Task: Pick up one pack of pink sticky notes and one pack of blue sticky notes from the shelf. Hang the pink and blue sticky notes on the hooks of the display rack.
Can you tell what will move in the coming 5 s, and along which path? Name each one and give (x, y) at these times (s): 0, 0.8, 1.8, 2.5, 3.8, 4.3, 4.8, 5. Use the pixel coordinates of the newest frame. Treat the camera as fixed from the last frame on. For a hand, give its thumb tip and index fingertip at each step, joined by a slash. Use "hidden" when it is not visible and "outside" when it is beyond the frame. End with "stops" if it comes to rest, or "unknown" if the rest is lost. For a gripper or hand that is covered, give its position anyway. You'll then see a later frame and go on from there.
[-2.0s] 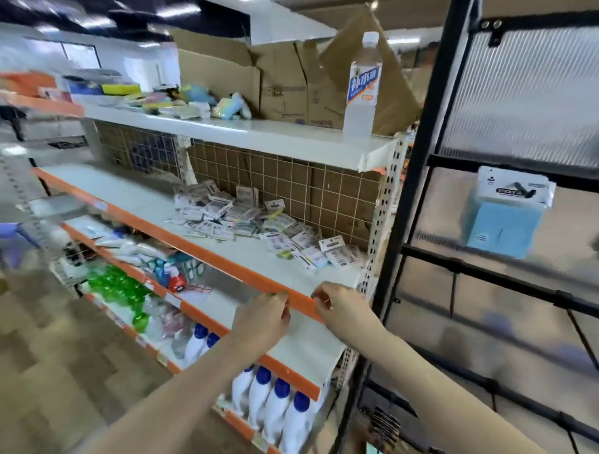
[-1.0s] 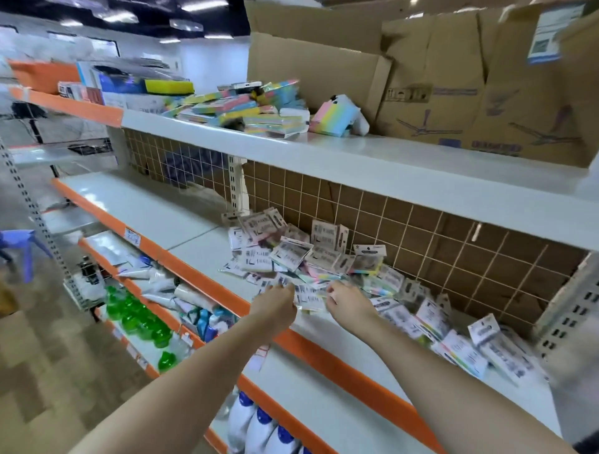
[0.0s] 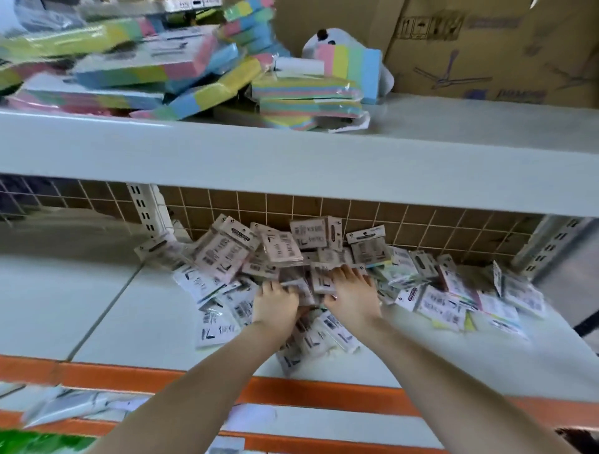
pink sticky note pack: hidden hidden (396, 301) (366, 328) outside outside outside outside
blue sticky note pack: hidden hidden (327, 319) (309, 326) outside outside outside outside
left hand: (291, 301)/(283, 285) (301, 301)/(303, 302) (319, 282)/(311, 299) (289, 304)/(292, 288) outside outside outside outside
right hand: (329, 293)/(332, 271) (370, 310)/(371, 293) (398, 316)/(416, 306) (358, 303)/(370, 317) outside outside outside outside

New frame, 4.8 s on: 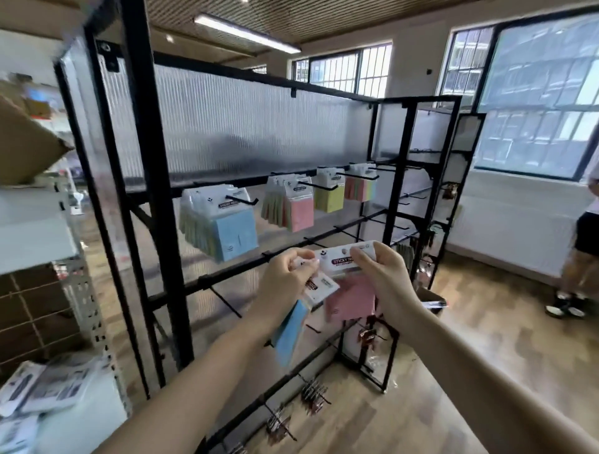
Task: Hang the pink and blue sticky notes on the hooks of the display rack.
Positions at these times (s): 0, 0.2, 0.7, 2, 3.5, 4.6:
pink sticky note pack: (351, 284) (342, 242) (340, 212) (310, 205) (310, 205) hidden
blue sticky note pack: (296, 318) (309, 271) (324, 232) (337, 210) (248, 224) (251, 229)
left hand: (316, 260)/(320, 260) (328, 217)/(322, 226) (327, 190)/(321, 203) (309, 179)/(316, 182) (223, 196)/(213, 204) outside
right hand: (350, 250)/(353, 262) (344, 213)/(345, 221) (337, 184)/(336, 190) (359, 140)/(360, 136) (234, 195)/(233, 195) (196, 439)/(194, 439)

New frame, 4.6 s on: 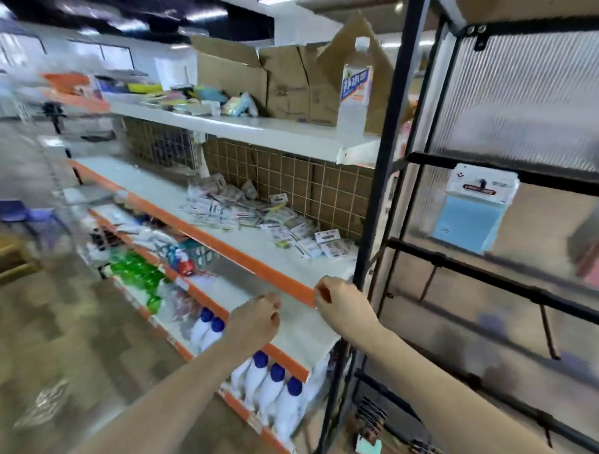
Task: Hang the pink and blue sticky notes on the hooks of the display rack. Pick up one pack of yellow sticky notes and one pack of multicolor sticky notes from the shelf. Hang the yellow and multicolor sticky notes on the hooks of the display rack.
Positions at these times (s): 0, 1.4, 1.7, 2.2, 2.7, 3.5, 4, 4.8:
yellow sticky note pack: hidden hidden (231, 226) (222, 220) (229, 213) (256, 222) (300, 253) (480, 306)
multicolor sticky note pack, pink-yellow-green-blue: hidden hidden hidden (243, 219) (249, 212) (267, 235) (302, 264) (580, 330)
left hand: (272, 308)/(278, 299) (225, 228)/(228, 220) (230, 226)/(234, 217) (219, 219)/(222, 220) (222, 211)/(224, 211) (262, 211)/(256, 215) (312, 237)/(320, 210) (565, 261)/(532, 305)
right hand: (315, 289)/(317, 292) (237, 218)/(241, 210) (245, 218)/(245, 208) (246, 230)/(242, 215) (259, 207)/(259, 208) (285, 224)/(279, 217) (338, 241)/(321, 231) outside

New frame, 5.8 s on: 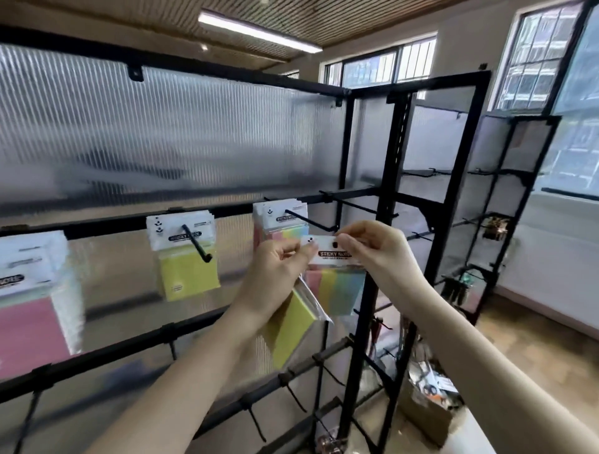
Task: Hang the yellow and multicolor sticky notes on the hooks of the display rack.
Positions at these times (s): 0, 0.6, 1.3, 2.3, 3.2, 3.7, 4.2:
yellow sticky note pack: (296, 320) (295, 290) (274, 309) (225, 302) (196, 265) (191, 270) (191, 270)
multicolor sticky note pack, pink-yellow-green-blue: (331, 279) (303, 254) (287, 243) stops
left hand: (316, 241)/(300, 272) (297, 223)/(287, 250) (263, 247)/(257, 261) (192, 247)/(184, 277) (155, 252)/(151, 260) (115, 380)/(130, 366) outside
right hand: (335, 236)/(336, 238) (313, 220)/(312, 217) (340, 166)/(334, 162) (212, 249)/(214, 250) (213, 238)/(213, 221) (228, 313)/(231, 319) outside

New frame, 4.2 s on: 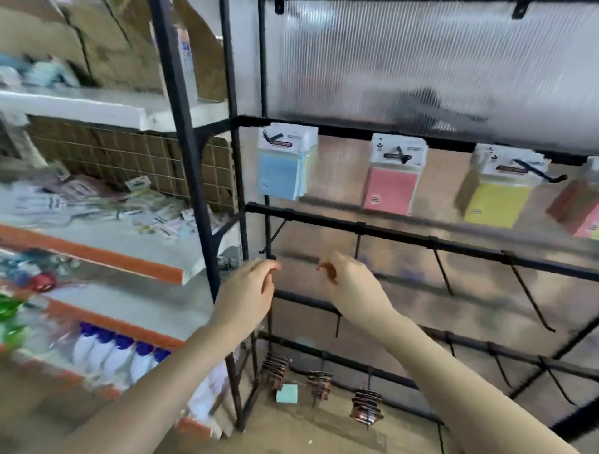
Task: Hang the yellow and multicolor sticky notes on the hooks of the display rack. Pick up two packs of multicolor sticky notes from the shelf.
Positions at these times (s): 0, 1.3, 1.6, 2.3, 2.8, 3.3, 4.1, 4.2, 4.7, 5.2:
multicolor sticky note pack, yellow-green-blue-pink: hidden hidden hidden hidden (98, 209) (111, 199) (133, 208) (137, 210) (130, 214) (144, 229)
multicolor sticky note pack, green-pink-blue-yellow: hidden hidden hidden (78, 220) (75, 219) (69, 192) (106, 205) (110, 204) (128, 209) (128, 217)
left hand: (268, 276)/(279, 264) (36, 236)/(46, 228) (46, 217)/(54, 209) (80, 217)/(83, 210) (69, 219)/(76, 213) (58, 186)/(61, 193) (106, 191)/(109, 192) (112, 194)/(111, 192) (131, 191)/(135, 204) (146, 204)/(131, 203)
right hand: (325, 268)/(322, 267) (69, 228)/(68, 230) (73, 205)/(73, 203) (94, 212)/(108, 199) (91, 210)/(101, 210) (114, 193)/(117, 194) (141, 189)/(137, 189) (143, 189)/(144, 191) (148, 193)/(143, 194) (173, 202)/(161, 202)

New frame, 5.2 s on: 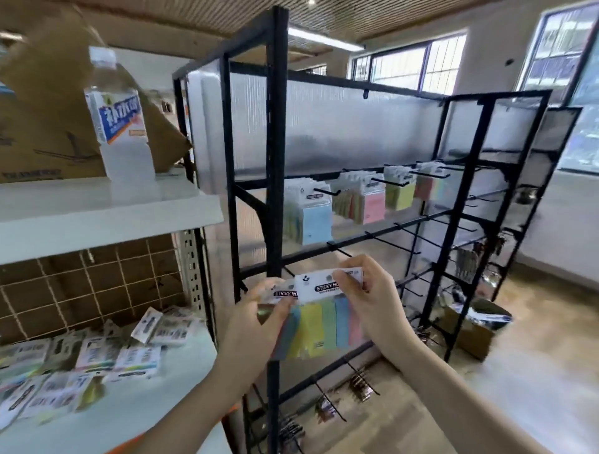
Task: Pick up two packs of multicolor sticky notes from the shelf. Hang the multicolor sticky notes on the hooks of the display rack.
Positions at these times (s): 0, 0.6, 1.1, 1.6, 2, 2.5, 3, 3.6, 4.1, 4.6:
multicolor sticky note pack, yellow-green-blue-pink: (328, 314) (476, 264) (483, 212) (480, 190) (489, 182) (470, 182) (447, 181) (466, 167) (466, 167) hidden
multicolor sticky note pack, green-pink-blue-yellow: (285, 321) (427, 262) (445, 219) (455, 206) (479, 194) (466, 194) (439, 194) (499, 173) (487, 181) (453, 182)
left hand: (290, 296)/(291, 300) (432, 235)/(403, 221) (449, 197)/(441, 187) (456, 189)/(462, 182) (485, 169)/(470, 167) (464, 169)/(460, 176) (435, 169)/(432, 176) (493, 159)/(493, 158) (485, 165)/(485, 169) (447, 167)/(442, 173)
right hand: (332, 273)/(338, 275) (473, 233)/(480, 234) (481, 190)/(483, 194) (478, 172)/(481, 174) (478, 167)/(483, 169) (461, 168)/(465, 169) (440, 165)/(443, 166) (508, 156)/(498, 159) (476, 167)/(482, 167) (452, 171)/(458, 166)

